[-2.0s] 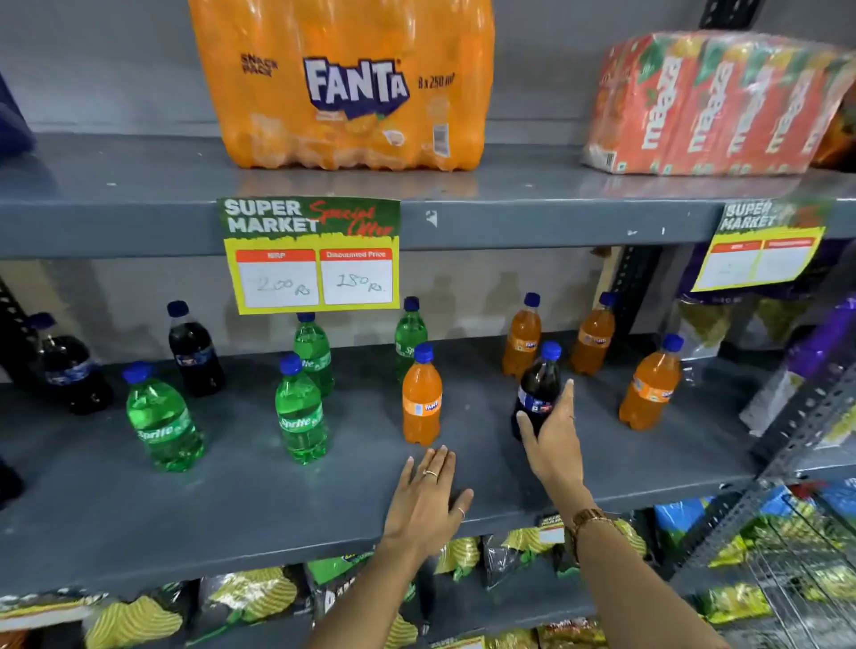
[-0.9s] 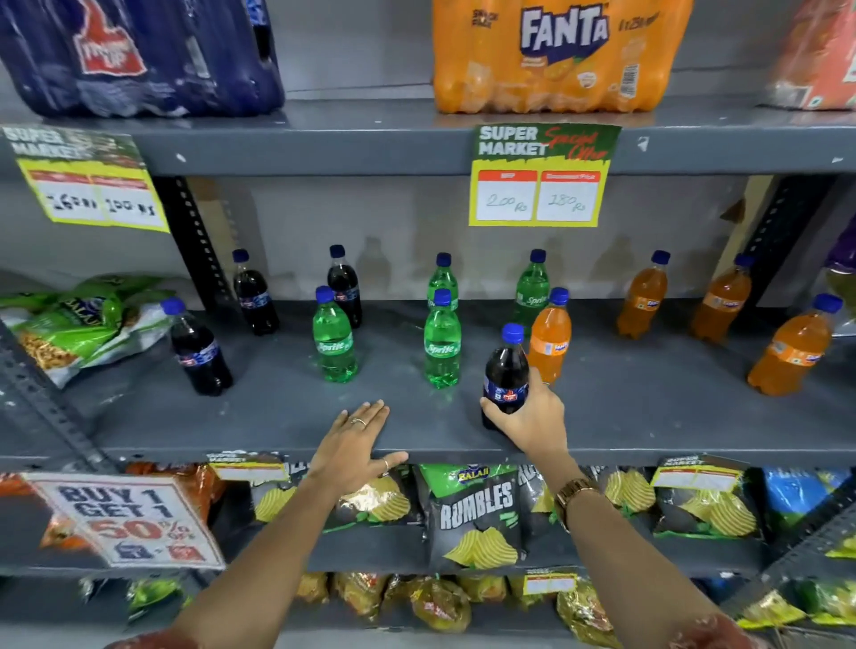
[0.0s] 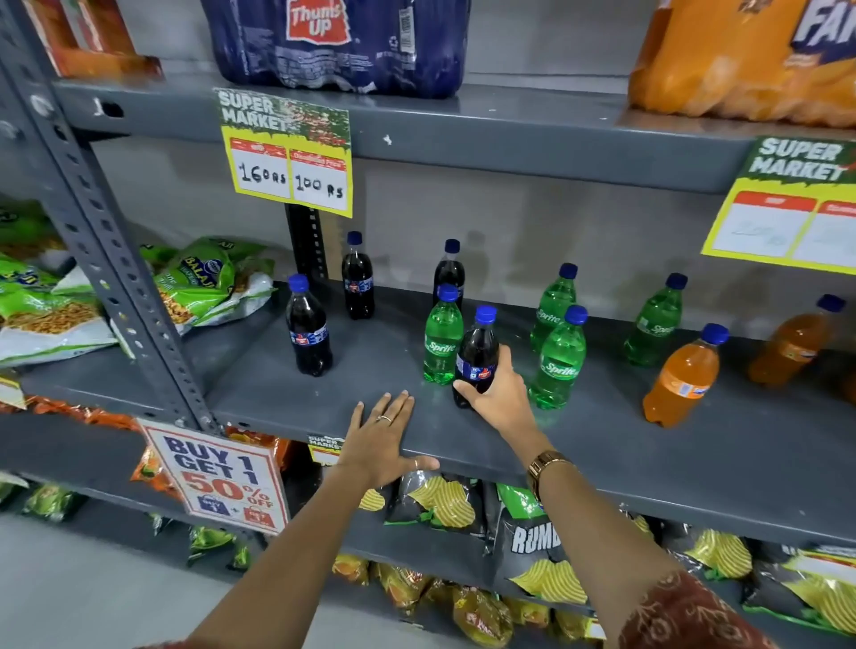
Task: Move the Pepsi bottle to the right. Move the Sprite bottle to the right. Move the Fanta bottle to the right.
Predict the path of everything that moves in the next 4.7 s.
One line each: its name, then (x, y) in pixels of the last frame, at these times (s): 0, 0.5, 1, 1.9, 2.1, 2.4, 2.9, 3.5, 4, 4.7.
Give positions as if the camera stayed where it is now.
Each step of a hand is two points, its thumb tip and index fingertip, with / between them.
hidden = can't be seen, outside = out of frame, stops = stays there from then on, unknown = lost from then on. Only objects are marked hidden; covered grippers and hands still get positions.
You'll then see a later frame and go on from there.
green Sprite bottle: (443, 340) (443, 340) (439, 339) (546, 320) (617, 352) (705, 396) (729, 407) (723, 409) stops
orange Fanta bottle: (683, 380) (683, 380) (683, 380) (683, 380) (683, 380) (683, 380) (683, 380) (683, 380) (672, 391) (763, 446)
left hand: (438, 458)/(410, 391) (437, 459)/(409, 392) (435, 458)/(408, 392) (440, 448)/(410, 394) (477, 453)/(449, 406) (555, 478)/(532, 423) (604, 476)/(570, 425) (604, 474)/(576, 429) (605, 474)/(577, 429) (657, 474)/(640, 437)
right hand: (454, 384)/(482, 356) (454, 287)/(481, 266) (429, 297)/(450, 288) (577, 241)/(574, 229) (640, 281)/(640, 269) (737, 325)/(737, 313) (756, 354)/(761, 341) (710, 330)/(723, 317) (692, 342)/(696, 334) (814, 396)/(816, 375)

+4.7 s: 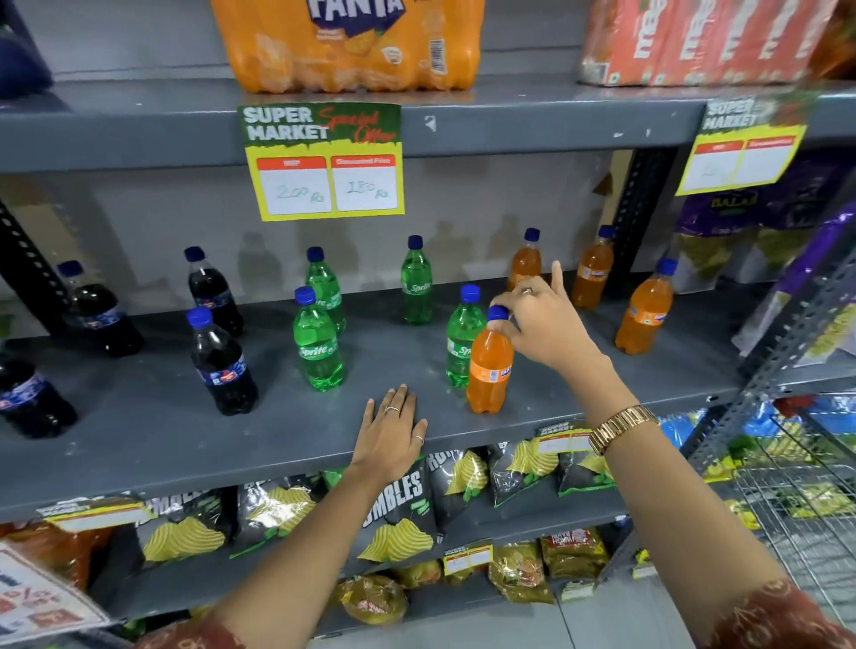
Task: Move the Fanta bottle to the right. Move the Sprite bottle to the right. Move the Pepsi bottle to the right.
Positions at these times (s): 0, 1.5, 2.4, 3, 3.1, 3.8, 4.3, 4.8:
dark cola bottle with blue cap: (222, 365) (222, 365) (222, 365) (222, 365) (222, 365) (214, 359) (181, 361) (176, 364)
green Sprite bottle: (464, 341) (464, 341) (437, 331) stops
orange Fanta bottle: (490, 365) (542, 318) stops
left hand: (423, 416)/(412, 388) (448, 410)/(427, 376) (405, 430)/(380, 391) (314, 440)/(290, 401) (290, 444)/(267, 406) (192, 464)/(174, 422) stops
right hand: (494, 315)/(500, 297) (504, 284)/(514, 259) (431, 361)/(441, 327) (366, 338)/(363, 318) (328, 346)/(324, 325) (201, 395)/(228, 363) (171, 402)/(202, 367) (174, 413)/(201, 376)

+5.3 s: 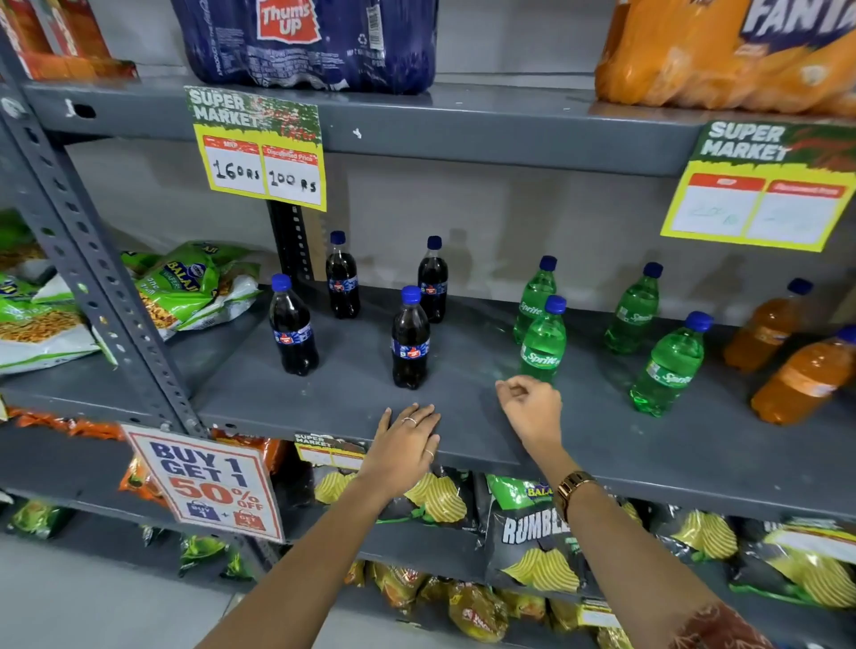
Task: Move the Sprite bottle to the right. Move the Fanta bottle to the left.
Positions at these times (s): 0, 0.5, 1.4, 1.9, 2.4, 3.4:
left hand: (436, 431)/(437, 406) (488, 438)/(481, 411) (564, 451)/(557, 422) (584, 456)/(563, 417) (623, 460)/(597, 420) (646, 460)/(614, 418)
right hand: (500, 386)/(499, 397) (531, 389)/(547, 363) (642, 404)/(678, 409) (637, 404)/(662, 396) (727, 420)/(758, 411) (772, 418)/(817, 412)

